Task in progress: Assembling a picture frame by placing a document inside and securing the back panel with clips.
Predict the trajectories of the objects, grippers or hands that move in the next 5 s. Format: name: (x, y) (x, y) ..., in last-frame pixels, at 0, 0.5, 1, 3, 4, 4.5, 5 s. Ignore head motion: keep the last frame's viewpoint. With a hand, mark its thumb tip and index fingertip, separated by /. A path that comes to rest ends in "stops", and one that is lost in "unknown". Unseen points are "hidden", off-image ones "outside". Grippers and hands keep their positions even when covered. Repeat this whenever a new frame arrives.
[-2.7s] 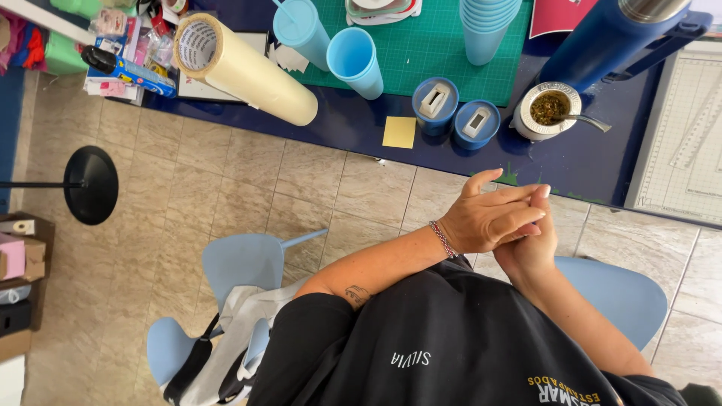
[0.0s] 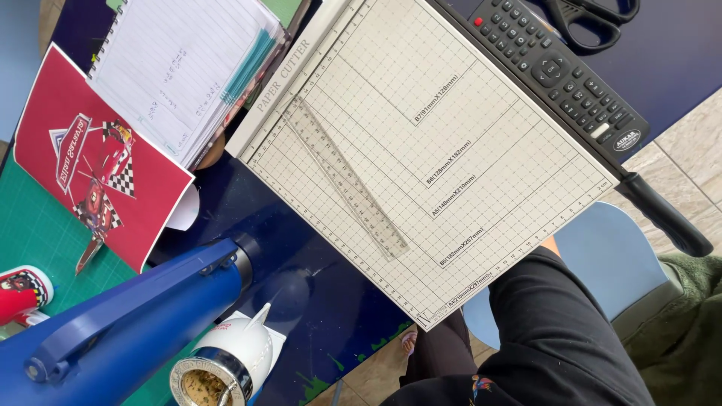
right hand: (477, 178)/(469, 180) (477, 188)/(469, 187) (465, 357)/(462, 351) outside outside outside outside

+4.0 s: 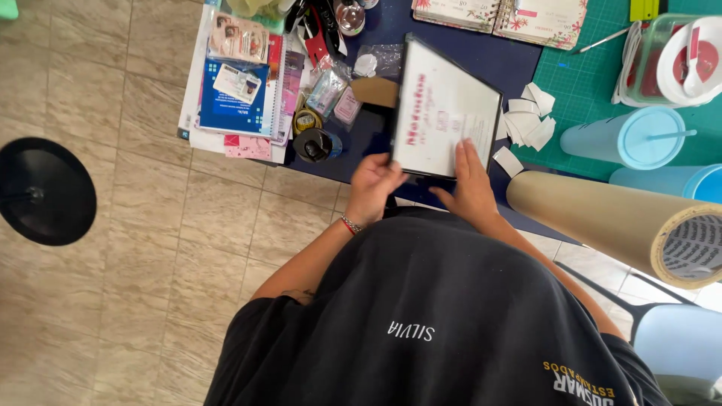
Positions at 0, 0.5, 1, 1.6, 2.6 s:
black picture frame: (444, 113) (490, 102) (613, 92) (617, 109) (622, 127)
brown cardboard frame stand: (378, 94) (452, 120) (484, 135) (486, 150) (478, 141)
left hand: (399, 166)/(392, 155) (454, 134)/(446, 104) (523, 123)/(527, 96) (534, 166)/(542, 92) (522, 146)/(499, 129)
right hand: (434, 188)/(462, 144) (504, 166)/(512, 140) (569, 163)/(579, 148) (573, 179)/(596, 162) (580, 207)/(606, 208)

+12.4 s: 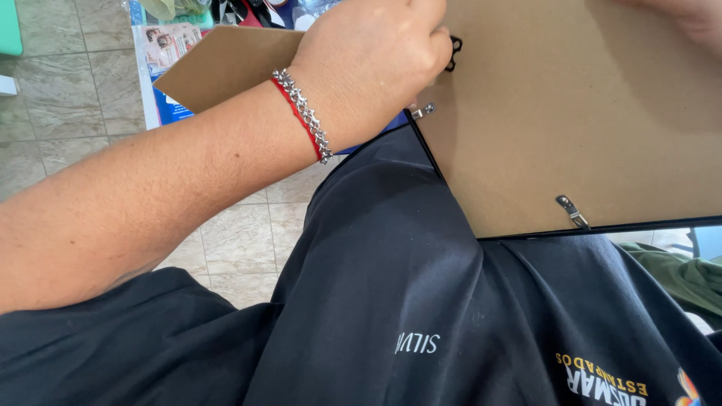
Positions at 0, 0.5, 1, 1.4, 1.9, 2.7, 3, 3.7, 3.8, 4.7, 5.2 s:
black picture frame: hidden hidden (606, 57) outside outside outside outside outside outside (426, 3) (458, 38)
brown cardboard frame stand: (282, 65) (281, 52) (290, 54) outside (433, 156) (443, 78) (469, 120) (529, 101) (540, 102) (505, 144) (511, 143)
left hand: (402, 81)/(403, 74) (387, 46)/(402, 55) (416, 41)/outside (414, 2)/outside (446, 151)/(474, 126) (405, 27)/(416, 11) (439, 70)/(456, 77) (423, 84)/(429, 42) (415, 86)/(392, 36) (322, 114)/(270, 56) (334, 133)/(286, 73)

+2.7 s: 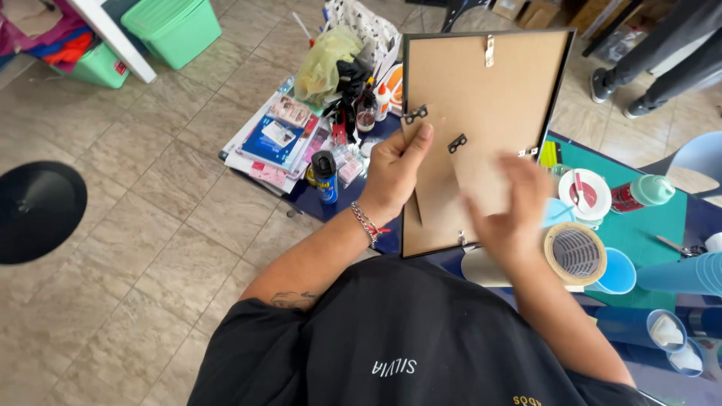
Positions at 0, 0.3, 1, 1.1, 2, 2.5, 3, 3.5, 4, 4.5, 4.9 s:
black picture frame: (479, 135) (491, 140) (481, 138) (464, 132) (439, 112) (445, 126) (458, 129) (469, 126) (488, 119) (506, 124) (504, 130)
brown cardboard frame stand: (434, 169) (438, 184) (468, 188) (473, 196) (451, 215) (454, 214) (462, 211) (463, 220) (474, 226) (480, 241) (478, 254)
left hand: (428, 133)/(435, 135) (434, 154)/(440, 167) (424, 152)/(435, 143) (420, 153)/(421, 127) (376, 133)/(377, 94) (378, 139)/(380, 99) (385, 145)/(388, 105) (392, 147)/(401, 115) (398, 151)/(417, 128) (411, 164)/(435, 153) (413, 169)/(438, 160)
right hand: (459, 194)/(503, 154) (415, 219)/(451, 170) (457, 216)/(479, 174) (475, 212)/(471, 175) (467, 221)/(446, 197) (470, 222)/(454, 191) (477, 224)/(490, 173) (480, 230)/(488, 179) (489, 236)/(498, 186) (495, 252)/(501, 198) (492, 262)/(497, 204)

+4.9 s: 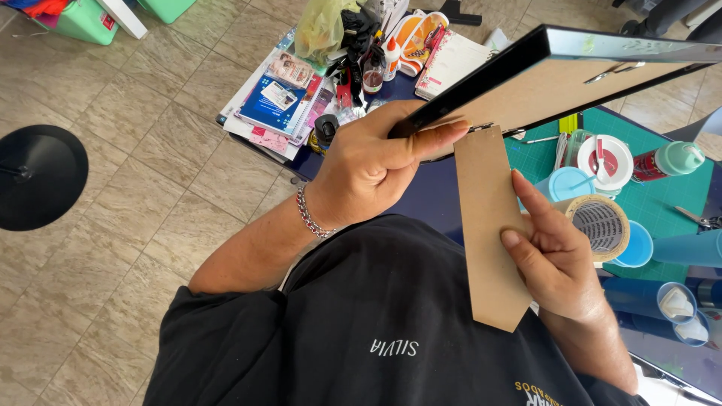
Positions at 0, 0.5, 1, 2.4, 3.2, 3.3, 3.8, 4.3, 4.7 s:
black picture frame: (541, 88) (538, 102) (538, 113) (531, 112) (543, 92) (541, 90) (545, 109) (538, 126) (544, 119)
brown cardboard frame stand: (494, 229) (496, 239) (485, 248) (483, 243) (490, 242) (491, 232) (492, 237) stops
left hand: (429, 135)/(460, 125) (429, 143)/(464, 134) (421, 148)/(467, 143) (423, 143)/(473, 136) (432, 127)/(477, 120) (428, 129)/(473, 119) (431, 142)/(474, 135) (425, 146)/(479, 144) (429, 142)/(475, 140)
right hand: (509, 237)/(518, 175) (506, 251)/(519, 183) (482, 234)/(497, 159) (480, 228)/(491, 153) (488, 223)/(505, 156) (490, 216)/(513, 149) (490, 223)/(514, 154) (488, 231)/(513, 160) (490, 231)/(517, 160)

